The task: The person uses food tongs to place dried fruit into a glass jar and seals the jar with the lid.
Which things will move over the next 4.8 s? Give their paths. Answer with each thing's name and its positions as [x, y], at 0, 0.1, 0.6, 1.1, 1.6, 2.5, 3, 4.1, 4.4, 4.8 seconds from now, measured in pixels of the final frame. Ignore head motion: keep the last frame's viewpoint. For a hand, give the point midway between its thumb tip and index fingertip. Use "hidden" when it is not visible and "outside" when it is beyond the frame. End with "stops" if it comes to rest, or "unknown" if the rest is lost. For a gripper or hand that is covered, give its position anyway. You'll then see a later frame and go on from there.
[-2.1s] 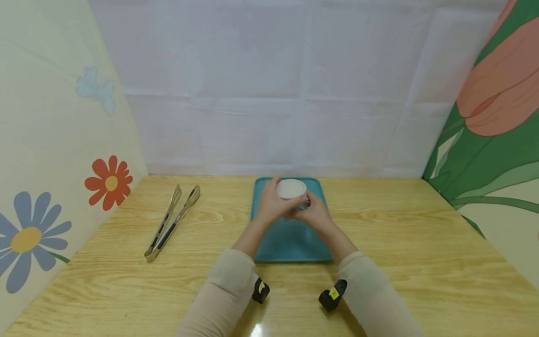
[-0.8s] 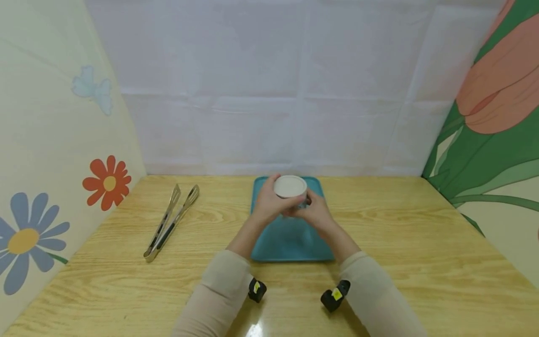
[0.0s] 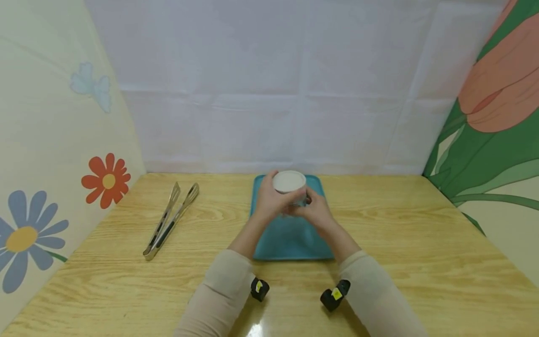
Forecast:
white jar lid: [289, 182] [290, 184] [292, 186] [290, 189] [290, 185] [290, 190] [293, 186] [293, 191] stops
glass jar with dried fruit: [293, 199] [294, 201] [295, 203] [293, 207] [294, 202] [292, 208] [295, 204] [295, 209] stops
left hand: [282, 180] [282, 181] [285, 185] [282, 186] [284, 185] [285, 190] [281, 186] [286, 191] [282, 194] [276, 190]

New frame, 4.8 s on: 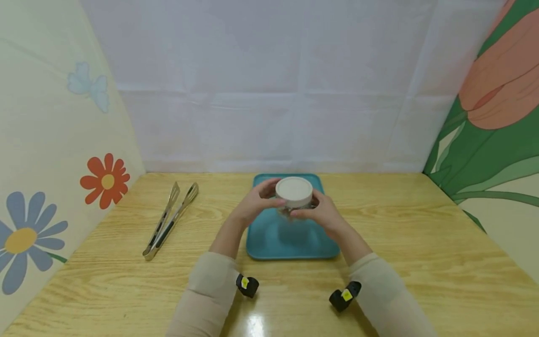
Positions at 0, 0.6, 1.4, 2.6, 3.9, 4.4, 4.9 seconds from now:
white jar lid: [294, 190] [292, 187] [291, 190] [290, 189] [289, 198] [291, 194] [315, 180]
glass jar with dried fruit: [293, 209] [293, 208] [293, 207] [294, 206] hidden [291, 213] [313, 197]
left hand: [276, 189] [285, 188] [284, 190] [284, 190] [282, 197] [277, 186] [259, 167]

